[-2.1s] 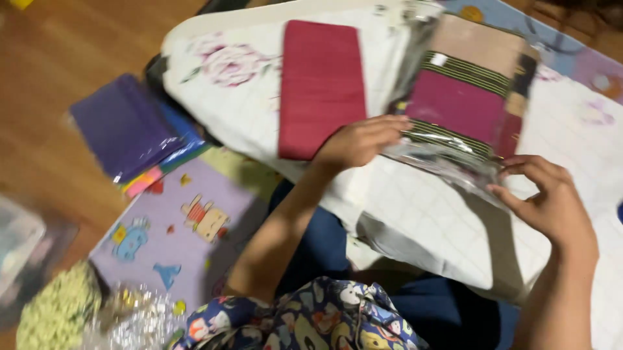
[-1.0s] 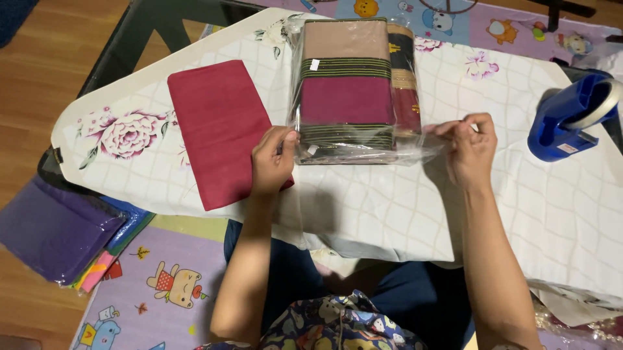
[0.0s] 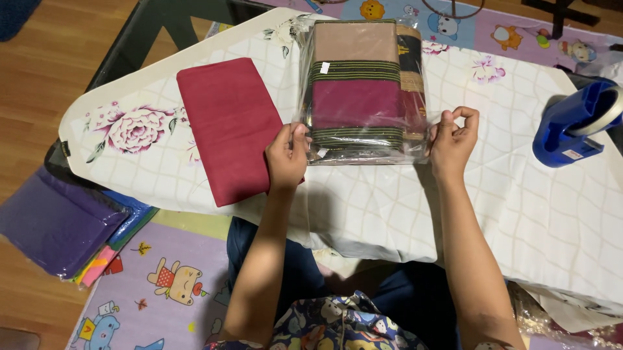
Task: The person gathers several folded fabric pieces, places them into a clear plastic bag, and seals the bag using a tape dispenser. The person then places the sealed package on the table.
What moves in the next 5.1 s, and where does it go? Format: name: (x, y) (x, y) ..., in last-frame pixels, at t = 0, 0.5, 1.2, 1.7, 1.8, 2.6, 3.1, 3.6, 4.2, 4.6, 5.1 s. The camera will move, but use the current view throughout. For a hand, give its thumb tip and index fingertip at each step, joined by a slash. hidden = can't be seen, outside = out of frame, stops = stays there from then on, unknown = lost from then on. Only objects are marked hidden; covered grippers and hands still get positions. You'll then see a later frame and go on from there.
clear plastic bag of folded fabrics: (364, 94) (365, 94) (363, 95) (360, 91) (358, 92) (352, 90) (353, 89) (360, 88) (369, 89) stops
left hand: (300, 128)/(309, 133) (298, 126)/(306, 129) (300, 124)/(305, 125) (294, 118)/(303, 124) (294, 119)/(301, 124) (293, 118)/(288, 112) (380, 140)/(387, 117) (379, 143)/(392, 121) (384, 142)/(395, 119) stops
right hand: (452, 111)/(456, 114) (443, 110)/(450, 113) (458, 111)/(454, 113) (410, 110)/(417, 124) (418, 108)/(420, 121) (401, 102)/(406, 111) (404, 105)/(407, 113) (434, 101)/(442, 106) (614, 142)/(584, 149) (600, 139)/(583, 143) (610, 145)/(598, 140)

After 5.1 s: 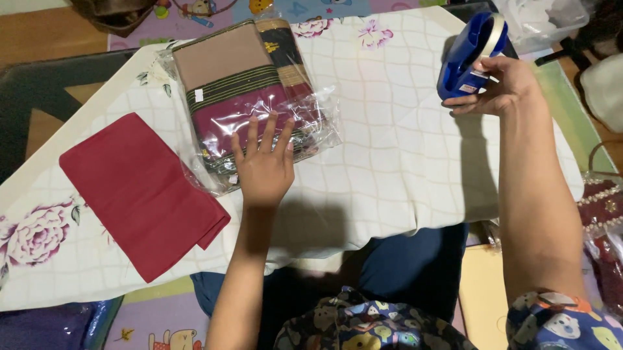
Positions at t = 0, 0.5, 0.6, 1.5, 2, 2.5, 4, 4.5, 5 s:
clear plastic bag of folded fabrics: (248, 101) (250, 102) (250, 101) (247, 102) (252, 100) (254, 100) (239, 112) (241, 108) (244, 105)
strip of clear tape: hidden hidden hidden hidden (467, 83) (464, 86) (276, 117) (269, 110) (271, 99)
left hand: (290, 144)/(289, 118) (290, 145)/(289, 119) (290, 145)/(289, 119) (288, 143)/(288, 117) (285, 145)/(290, 119) (295, 143)/(287, 118) (265, 143)/(265, 120) (266, 149)/(271, 119) (272, 148)/(279, 125)
right hand: (487, 62)/(478, 61) (497, 58)/(485, 63) (493, 68)/(485, 76) (479, 83)/(473, 90) (476, 77)/(467, 85) (457, 87)/(456, 96) (280, 114)/(281, 114) (275, 113)/(274, 111) (271, 96)/(287, 76)

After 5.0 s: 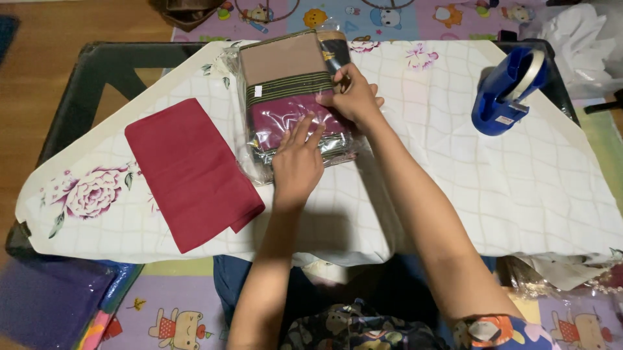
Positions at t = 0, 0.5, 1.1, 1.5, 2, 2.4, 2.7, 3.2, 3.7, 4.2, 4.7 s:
clear plastic bag of folded fabrics: (297, 101) (305, 100) (327, 95) (327, 95) (327, 95) (327, 95) (327, 95) (327, 95) (327, 95) (327, 95) (319, 105)
strip of clear tape: hidden hidden hidden hidden hidden (498, 114) (482, 125) (505, 132) (494, 147) (535, 114) (489, 130)
left hand: (313, 146)/(323, 125) (376, 119)/(375, 95) (481, 118)/(490, 114) (480, 115)/(489, 113) (482, 113)/(490, 110) (503, 107)/(499, 113) (485, 119)/(487, 118) (512, 123)/(530, 101) (508, 126)/(547, 104) (508, 121)/(555, 102) (392, 99)/(382, 85)
right hand: (319, 98)/(336, 82) (382, 82)/(386, 84) (505, 102)/(493, 101) (492, 96)/(487, 96) (514, 89)/(505, 96) (497, 120)/(491, 126) (480, 132)/(474, 133) (494, 147)/(518, 118) (499, 153)/(493, 143) (534, 124)/(530, 118) (493, 123)/(492, 120)

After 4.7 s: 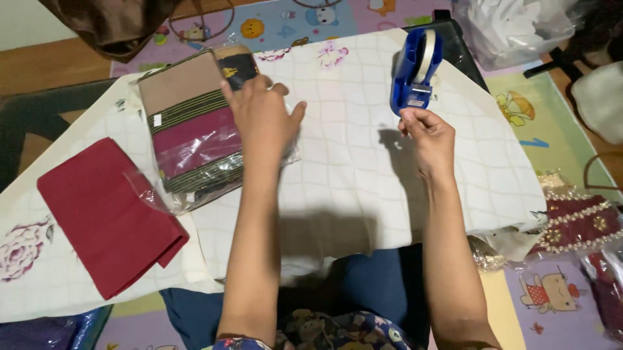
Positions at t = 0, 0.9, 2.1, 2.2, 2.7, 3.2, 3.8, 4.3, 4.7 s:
strip of clear tape: (402, 121) (275, 126) (278, 131) (276, 131) hidden hidden hidden hidden hidden
left hand: (300, 106)/(289, 94) (262, 131)/(262, 126) (270, 134)/(263, 121) (271, 135)/(260, 118) (281, 119)/(282, 108) (393, 106)/(403, 107) (404, 111)/(419, 108) (403, 113)/(420, 111) (403, 114)/(426, 109)
right hand: (403, 114)/(403, 111) (278, 119)/(286, 112) (283, 135)/(286, 135) (283, 138)/(288, 142) (328, 128)/(328, 126) (426, 102)/(421, 94) (429, 81)/(421, 88) (422, 103)/(416, 108) (422, 117)/(414, 119)

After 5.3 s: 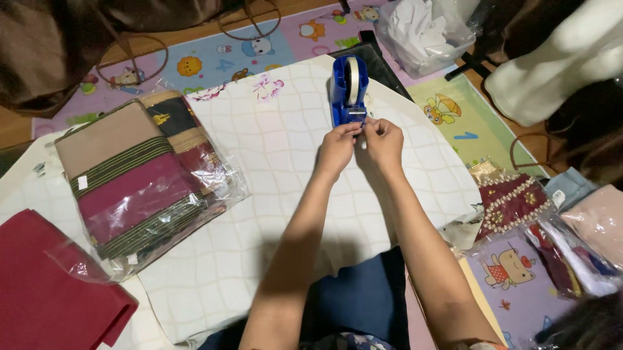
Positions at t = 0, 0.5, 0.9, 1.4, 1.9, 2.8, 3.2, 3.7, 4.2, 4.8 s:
clear plastic bag of folded fabrics: (144, 178) (144, 178) (144, 178) (152, 184) (173, 166) (172, 165) (172, 165) (176, 162) (170, 170) (159, 178)
strip of clear tape: (364, 139) (340, 148) (232, 208) (116, 235) (118, 224) (125, 213) (127, 211) (135, 210) hidden hidden
left hand: (347, 136)/(360, 125) (323, 153)/(340, 136) (217, 204)/(224, 183) (103, 249)/(102, 248) (120, 219)/(125, 223) (115, 221)/(123, 228) (115, 220)/(123, 227) (118, 217)/(126, 223) (128, 225)/(132, 201) (159, 220)/(154, 201)
right hand: (367, 128)/(368, 138) (345, 138)/(337, 146) (233, 187)/(229, 196) (130, 231)/(123, 227) (115, 214)/(119, 212) (122, 205)/(130, 198) (127, 204)/(137, 207) (138, 207)/(150, 203) (128, 242)/(120, 233) (164, 227)/(151, 226)

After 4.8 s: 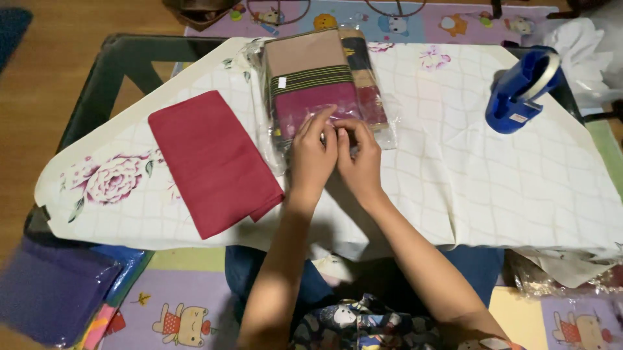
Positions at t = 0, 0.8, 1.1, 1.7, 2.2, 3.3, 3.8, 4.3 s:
strip of clear tape: hidden hidden hidden hidden (543, 124) (430, 142) (336, 143) (272, 122)
left hand: (329, 126)/(337, 107) (503, 120)/(505, 119) (512, 123)/(520, 122) (515, 122)/(522, 123) (534, 116)/(528, 118) (435, 131)/(427, 99) (263, 127)/(250, 120) (276, 131)/(279, 120)
right hand: (341, 132)/(332, 126) (543, 114)/(547, 110) (532, 104)/(522, 104) (556, 104)/(545, 112) (536, 135)/(526, 133) (426, 150)/(430, 130) (336, 144)/(336, 136) (274, 119)/(282, 126)

